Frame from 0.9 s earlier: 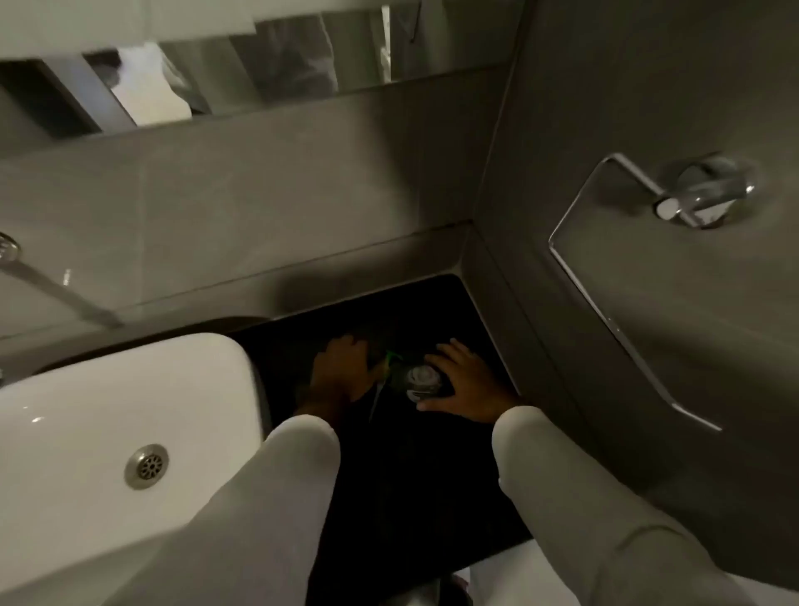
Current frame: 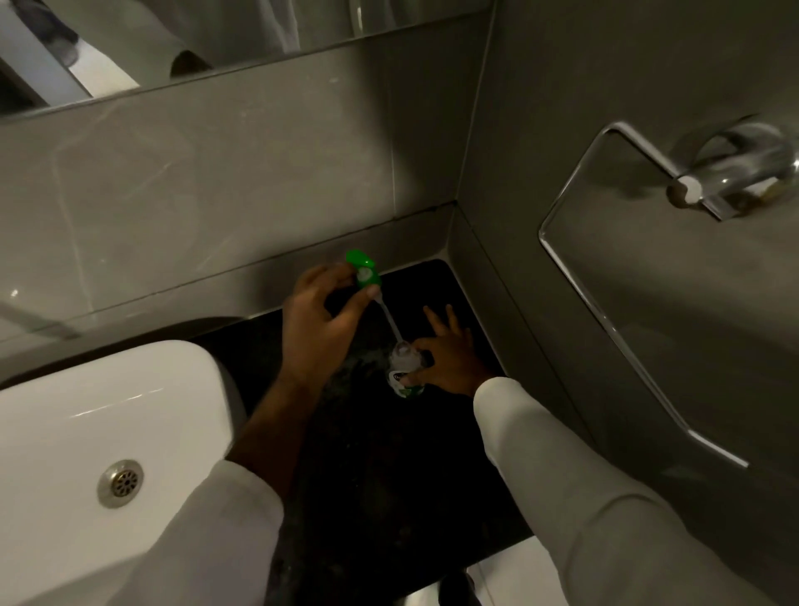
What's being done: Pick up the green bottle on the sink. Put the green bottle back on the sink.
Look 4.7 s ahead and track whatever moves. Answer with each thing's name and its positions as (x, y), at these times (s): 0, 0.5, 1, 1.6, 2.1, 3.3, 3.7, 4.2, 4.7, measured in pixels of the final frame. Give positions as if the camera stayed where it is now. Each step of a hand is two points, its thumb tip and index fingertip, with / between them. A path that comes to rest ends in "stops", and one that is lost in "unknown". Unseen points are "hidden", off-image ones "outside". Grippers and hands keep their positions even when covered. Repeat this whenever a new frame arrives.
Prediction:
green pump top with dip tube: (367, 275) (397, 326) (407, 339) (402, 331) (409, 341) (401, 332) (401, 347) hidden hidden
left hand: (373, 291)/(359, 275) (397, 340)/(397, 326) (411, 357)/(395, 312) (412, 348)/(397, 330) (412, 357)/(405, 323) (407, 352)/(395, 326) (400, 342)/(408, 314) (414, 328)/(406, 323) (421, 368)/(408, 360)

